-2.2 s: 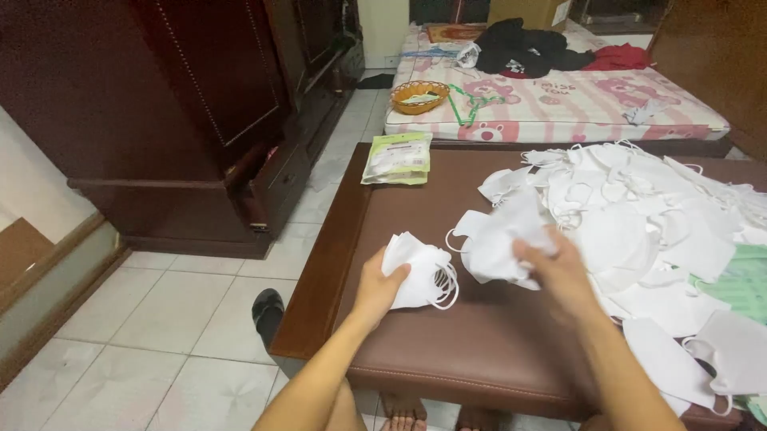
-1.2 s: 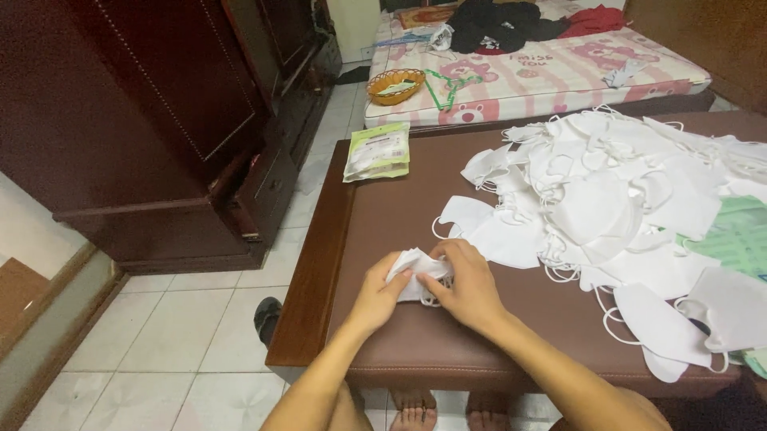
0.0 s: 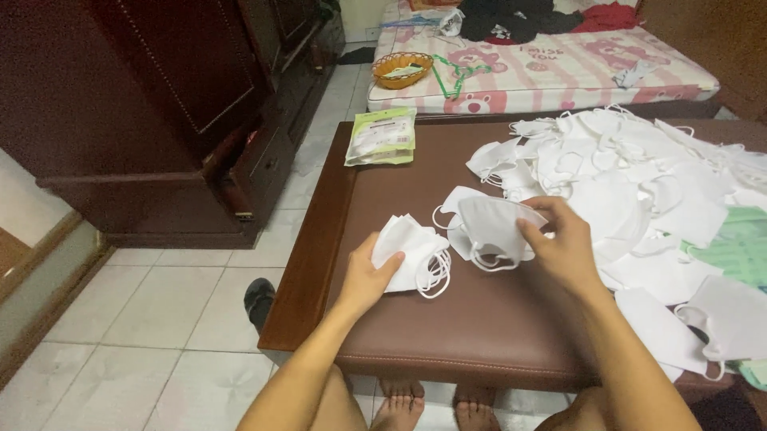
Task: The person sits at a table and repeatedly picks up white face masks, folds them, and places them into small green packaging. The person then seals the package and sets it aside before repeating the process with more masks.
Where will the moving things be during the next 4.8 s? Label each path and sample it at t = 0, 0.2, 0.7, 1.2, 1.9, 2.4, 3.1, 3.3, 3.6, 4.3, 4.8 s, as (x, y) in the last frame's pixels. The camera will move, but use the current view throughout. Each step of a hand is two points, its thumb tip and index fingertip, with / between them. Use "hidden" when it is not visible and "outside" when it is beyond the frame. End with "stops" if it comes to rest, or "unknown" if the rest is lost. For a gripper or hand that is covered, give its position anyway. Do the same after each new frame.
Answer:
stack of white face masks: (410, 253) (410, 254) (428, 283) (401, 257) (405, 260) (425, 279) (400, 256) (401, 257) (401, 256) (396, 246) (418, 253)
white face mask: (494, 227) (479, 276) (431, 286) hidden hidden hidden hidden hidden hidden hidden hidden
white face mask: hidden (521, 220) (521, 220) (517, 225) (496, 239) (430, 280) hidden hidden hidden hidden hidden
white face mask: (604, 212) (604, 212) (604, 212) (604, 212) (604, 212) (604, 212) (616, 204) (616, 201) (622, 199) (458, 247) (432, 256)
left hand: (401, 253)/(397, 243) (398, 251)/(397, 244) (434, 277)/(427, 270) (381, 247)/(388, 245) (387, 250)/(395, 241) (419, 263)/(428, 259) (385, 248)/(387, 240) (387, 250)/(388, 242) (386, 249)/(389, 240) (394, 242)/(391, 234) (395, 239)/(406, 235)
right hand: (520, 223)/(524, 204) (495, 260)/(494, 249) (430, 262)/(441, 253) (539, 256)/(533, 237) (524, 220)/(521, 210) (435, 258)/(442, 253) (571, 235)/(588, 218) (586, 226)/(589, 211) (596, 226)/(610, 199) (461, 244)/(460, 241) (431, 263)/(430, 255)

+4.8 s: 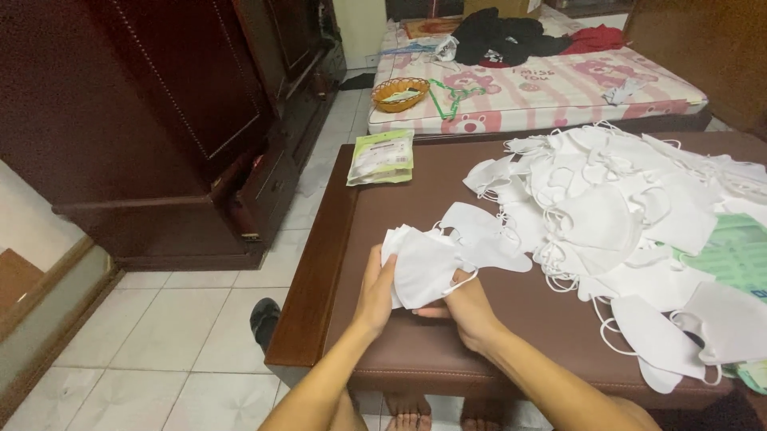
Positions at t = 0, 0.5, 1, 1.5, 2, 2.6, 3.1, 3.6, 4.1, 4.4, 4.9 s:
stack of white face masks: (415, 267) (441, 269) (416, 261) (408, 271) (396, 265) (419, 277) (419, 290) (415, 287) (419, 290) (421, 293) (431, 309)
white face mask: (598, 217) (598, 217) (598, 217) (602, 214) (442, 250) (425, 278) hidden hidden hidden hidden hidden
left hand: (391, 255)/(403, 250) (421, 272)/(409, 248) (408, 265)/(402, 256) (400, 268)/(397, 265) (395, 256)/(387, 240) (411, 268)/(405, 263) (417, 290)/(415, 259) (408, 295)/(406, 267) (409, 283)/(407, 257) (413, 291)/(416, 267) (421, 286)/(423, 276)
right hand: (427, 276)/(426, 269) (424, 286)/(425, 276) (467, 278)/(467, 267) (591, 240)/(595, 244) (441, 275)/(459, 270) (419, 308)/(426, 297) (415, 296)/(425, 249) (421, 275)/(423, 263) (419, 278)/(421, 258) (412, 279)/(422, 258) (430, 274)/(445, 236)

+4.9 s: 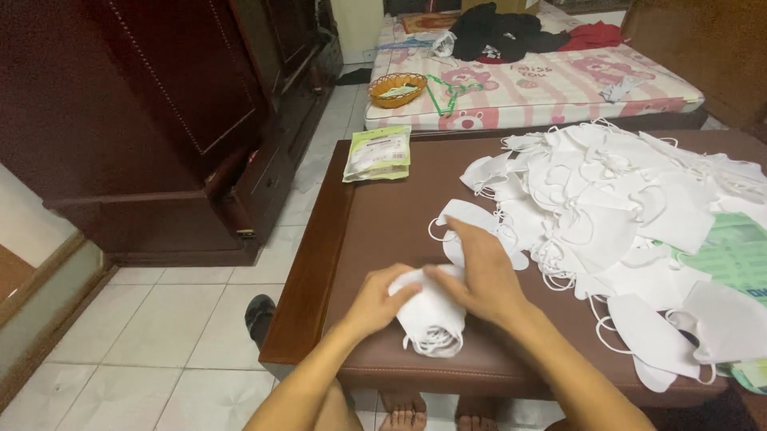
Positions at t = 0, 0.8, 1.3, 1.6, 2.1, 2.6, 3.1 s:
stack of white face masks: (429, 308) (518, 282) (532, 250) (479, 274) (457, 286) (474, 254) (440, 266)
right hand: (428, 273)/(443, 235) (538, 246)/(546, 244) (533, 235)/(537, 224) (494, 248)/(508, 249) (464, 263)/(476, 261) (487, 230)/(503, 237) (470, 240)/(470, 253)

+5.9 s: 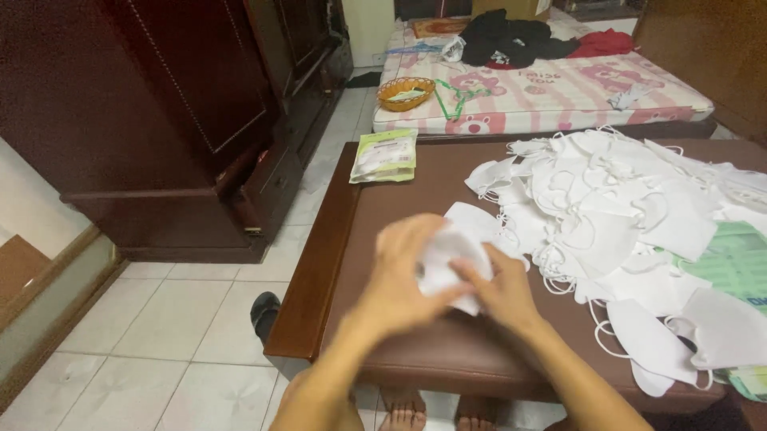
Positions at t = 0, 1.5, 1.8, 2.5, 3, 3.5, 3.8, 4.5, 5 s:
stack of white face masks: (453, 266) (411, 265) (412, 268) (426, 277) stops
left hand: (465, 294)/(446, 235) (414, 268)/(424, 248) (413, 270)/(429, 253) (421, 280)/(438, 263) (413, 276)/(432, 260) (417, 277)/(437, 275) (418, 277)/(435, 281) (424, 281)/(432, 268) (415, 275)/(441, 285)
right hand: (456, 262)/(461, 258) (422, 294)/(420, 268) (423, 295)/(421, 270) (457, 290)/(443, 272) (427, 303)/(429, 271) (439, 292)/(442, 293) (438, 294)/(452, 301) (426, 304)/(427, 287) (446, 297)/(435, 282)

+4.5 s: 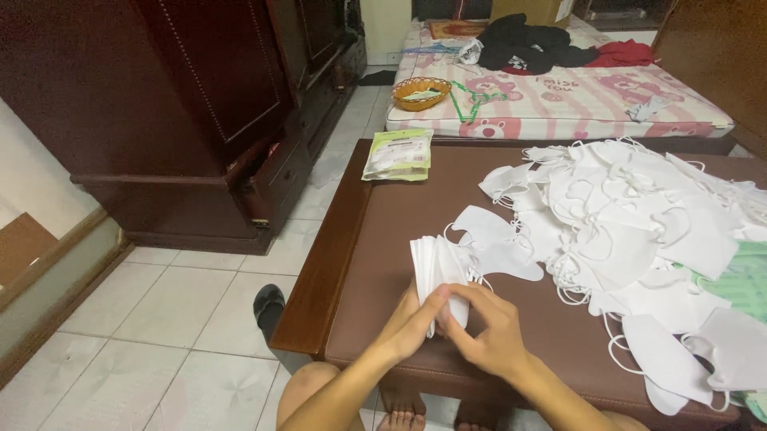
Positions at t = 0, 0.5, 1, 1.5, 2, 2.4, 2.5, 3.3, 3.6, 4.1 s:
left hand: (444, 286)/(450, 273) (434, 279)/(458, 291) (438, 282)/(454, 272) (438, 282)/(454, 291) (425, 283)/(451, 323) (441, 288)/(449, 272) (442, 287)/(450, 277) (425, 282)/(454, 297) (424, 281)/(457, 286) (419, 282)/(454, 307)
right hand: (444, 310)/(445, 292) (464, 304)/(454, 288) (434, 320)/(440, 297) (462, 308)/(450, 290) (470, 307)/(452, 295) (438, 315)/(445, 295) (444, 311)/(447, 294) (430, 322)/(451, 290) (439, 317)/(450, 294) (458, 310)/(451, 296)

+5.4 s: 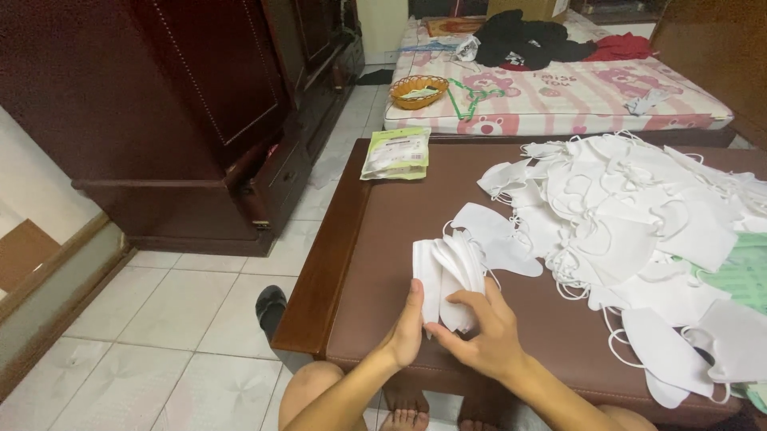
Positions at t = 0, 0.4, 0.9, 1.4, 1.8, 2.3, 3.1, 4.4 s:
left hand: (414, 280)/(457, 277) (413, 280)/(455, 275) (409, 278)/(453, 269) (415, 280)/(455, 271) (419, 281)/(458, 276) (414, 278)/(456, 275) (428, 275)/(418, 250) (430, 287)/(432, 268)
right hand: (429, 324)/(452, 301) (427, 323)/(451, 300) (445, 314)/(452, 297) (454, 314)/(441, 291) (437, 321)/(447, 303) (459, 311)/(464, 301) (488, 275)/(491, 254) outside

